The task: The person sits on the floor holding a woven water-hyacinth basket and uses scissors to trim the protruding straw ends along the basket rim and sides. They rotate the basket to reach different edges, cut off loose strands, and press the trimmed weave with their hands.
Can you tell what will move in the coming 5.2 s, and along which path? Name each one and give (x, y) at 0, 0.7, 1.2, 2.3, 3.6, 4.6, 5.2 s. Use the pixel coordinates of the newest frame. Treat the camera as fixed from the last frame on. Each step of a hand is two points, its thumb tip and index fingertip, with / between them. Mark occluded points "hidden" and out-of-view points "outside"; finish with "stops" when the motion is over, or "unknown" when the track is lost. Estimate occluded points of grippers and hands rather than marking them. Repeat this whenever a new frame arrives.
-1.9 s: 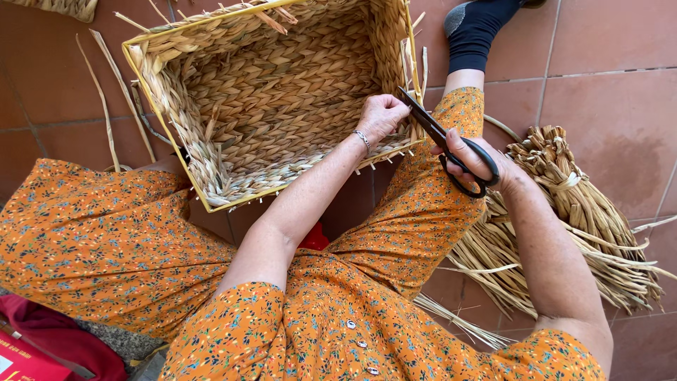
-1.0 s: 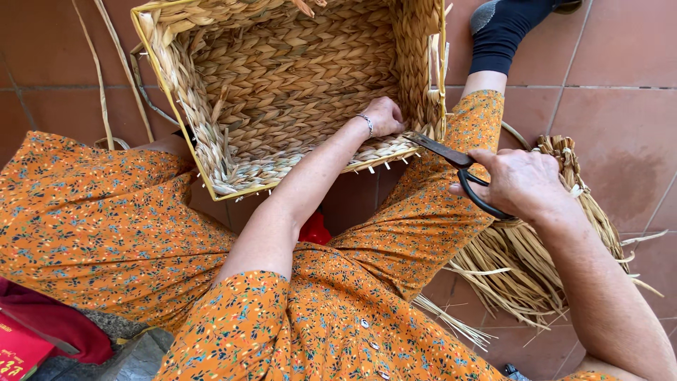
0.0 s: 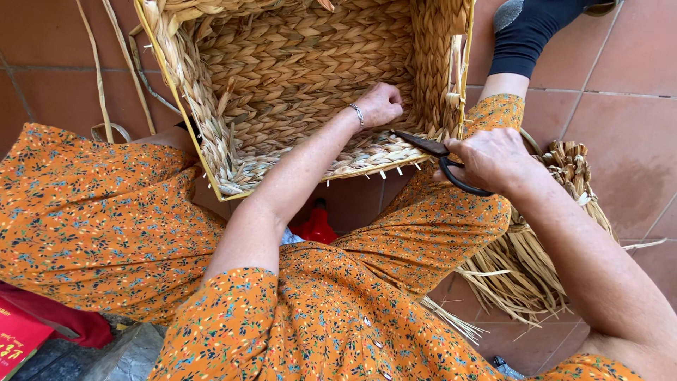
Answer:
large black scissors: (440, 152) (448, 160) (447, 163) (443, 153) (434, 165) (442, 148) (436, 145)
left hand: (405, 112)/(403, 107) (392, 133)/(390, 130) (392, 131)/(390, 131) (397, 135)/(398, 132) (380, 143)/(378, 140) (376, 146)/(379, 146) (374, 150)/(374, 144)
right hand: (437, 179)/(453, 151) (446, 189)/(457, 153) (450, 188)/(457, 157) (429, 183)/(454, 154) (433, 196)/(444, 156) (436, 175)/(447, 142) (430, 174)/(441, 140)

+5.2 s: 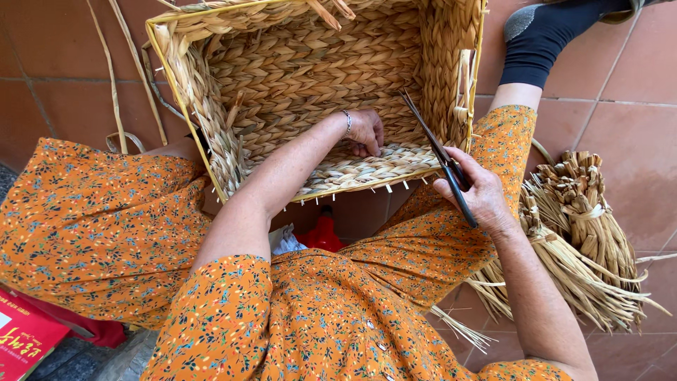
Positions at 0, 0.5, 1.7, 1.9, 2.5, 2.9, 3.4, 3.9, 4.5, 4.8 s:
large black scissors: (441, 156) (442, 154) (392, 156) (393, 155) (404, 150) (418, 192) (390, 182) (386, 181) (385, 176) (396, 184)
left hand: (379, 156)/(379, 150) (379, 155)/(379, 151) (355, 144)/(353, 142) (357, 144)/(354, 142) (343, 138)/(340, 135) (325, 164)/(322, 160) (336, 157)/(329, 153) (343, 157)/(336, 152) (338, 144)/(333, 143) (292, 153)/(297, 150)
right hand: (435, 185)/(447, 149) (435, 182)/(446, 148) (385, 182)/(400, 151) (387, 175)/(401, 155) (405, 179)/(412, 141) (420, 231)/(423, 180) (393, 217)/(394, 168) (388, 209)/(390, 173) (387, 203)/(393, 169) (402, 223)/(401, 169)

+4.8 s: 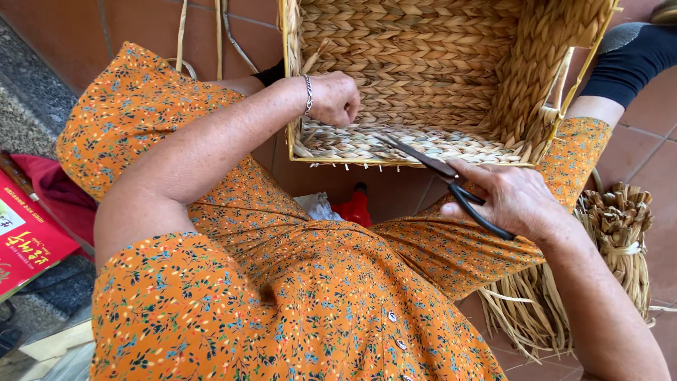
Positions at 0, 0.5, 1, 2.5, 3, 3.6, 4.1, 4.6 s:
large black scissors: (449, 175) (420, 170) (396, 165) (367, 157) (367, 159) (428, 149) (415, 150) (398, 148)
left hand: (341, 123)/(346, 122) (343, 134)/(341, 130) (350, 124)/(348, 126) (327, 121)/(331, 119) (329, 124)/(332, 122) (346, 126)/(355, 119) stops
right hand: (447, 214)/(455, 161) (418, 210)/(424, 158) (393, 193)/(407, 162) (364, 185)/(377, 156) (364, 186)/(377, 159) (421, 185)/(435, 135) (407, 183)/(420, 140) (390, 172)/(408, 146)

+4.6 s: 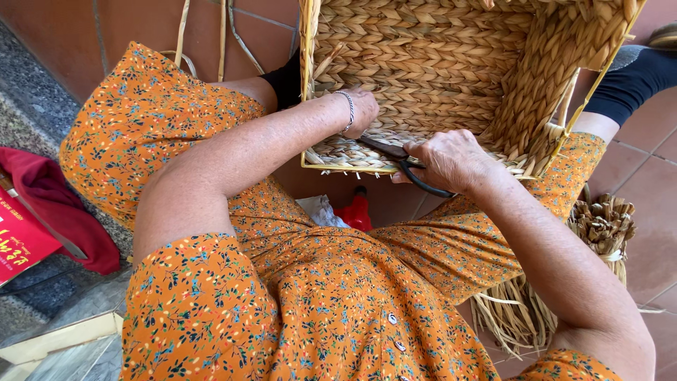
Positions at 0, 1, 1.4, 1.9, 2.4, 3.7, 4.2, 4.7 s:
woven rectangular basket: (446, 66) (446, 66) (446, 66) (446, 66) (446, 66) (440, 69) (460, 53) (413, 52)
large black scissors: (402, 156) (458, 152) (487, 204) (479, 211) (454, 192) (591, 71) (511, 175) (405, 179)
left hand: (352, 127)/(357, 120) (358, 119)/(360, 107) (391, 150)/(390, 147) (394, 155)/(392, 154) (389, 124)/(388, 122) (296, 97)/(293, 57) outside outside
right hand: (395, 180)/(411, 154) (449, 188)/(466, 137) (479, 244)/(498, 192) (469, 253)/(490, 199) (452, 228)/(461, 182) (572, 85)/(564, 79) (500, 179)/(501, 161) (399, 200)/(401, 176)

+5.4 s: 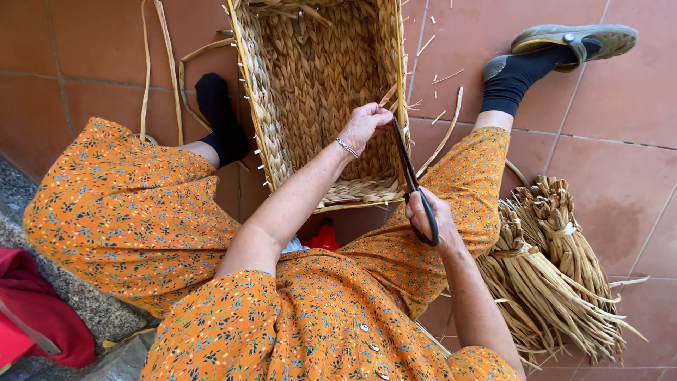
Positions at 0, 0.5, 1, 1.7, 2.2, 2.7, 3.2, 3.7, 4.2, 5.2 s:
large black scissors: (410, 178) (410, 169) (412, 160) (409, 155) (410, 152) (416, 153) (414, 152) (411, 134) (428, 159) (417, 160)
left hand: (391, 110)/(390, 113) (388, 111)/(389, 114) (392, 111)/(392, 115) (393, 111)/(393, 115) (394, 115)/(393, 118) (384, 95)/(387, 96) (384, 92)/(388, 98) (388, 95)/(392, 100) (376, 109)/(378, 102) (385, 99)/(385, 99)
right hand: (412, 193)/(402, 192) (413, 178)/(401, 182) (415, 167)/(402, 175) (411, 159)/(399, 169) (415, 153)/(401, 167) (423, 152)/(407, 165) (420, 153)/(405, 168) (419, 130)/(402, 149) (435, 164)/(415, 169) (417, 163)/(410, 174)

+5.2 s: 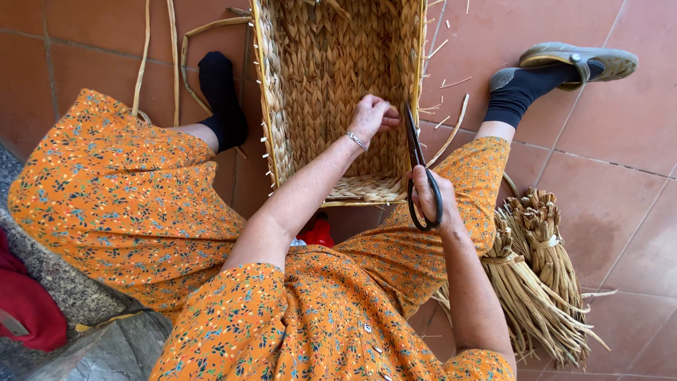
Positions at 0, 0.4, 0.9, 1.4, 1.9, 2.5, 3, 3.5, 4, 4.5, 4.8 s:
large black scissors: (418, 164) (432, 212) (419, 200) (416, 192) (406, 165) (405, 139) (403, 138) (404, 136) (395, 153) (400, 170) (399, 162)
left hand: (390, 101)/(390, 101) (398, 154)/(395, 150) (398, 154)/(396, 153) (394, 153)/(392, 154) (397, 90)/(395, 90) (401, 87)/(400, 88) (402, 87)/(399, 88) (402, 87)/(399, 89) (374, 95)/(372, 94) (400, 92)/(399, 92) (403, 96)/(399, 95)
right hand: (419, 168)/(409, 178) (442, 225)/(424, 222) (425, 204)/(412, 213) (418, 201)/(410, 206) (409, 170)/(396, 179) (403, 136)/(394, 153) (395, 142)/(398, 163) (396, 136)/(399, 159) (394, 155)/(388, 177) (399, 166)/(388, 176) (396, 159)/(386, 172)

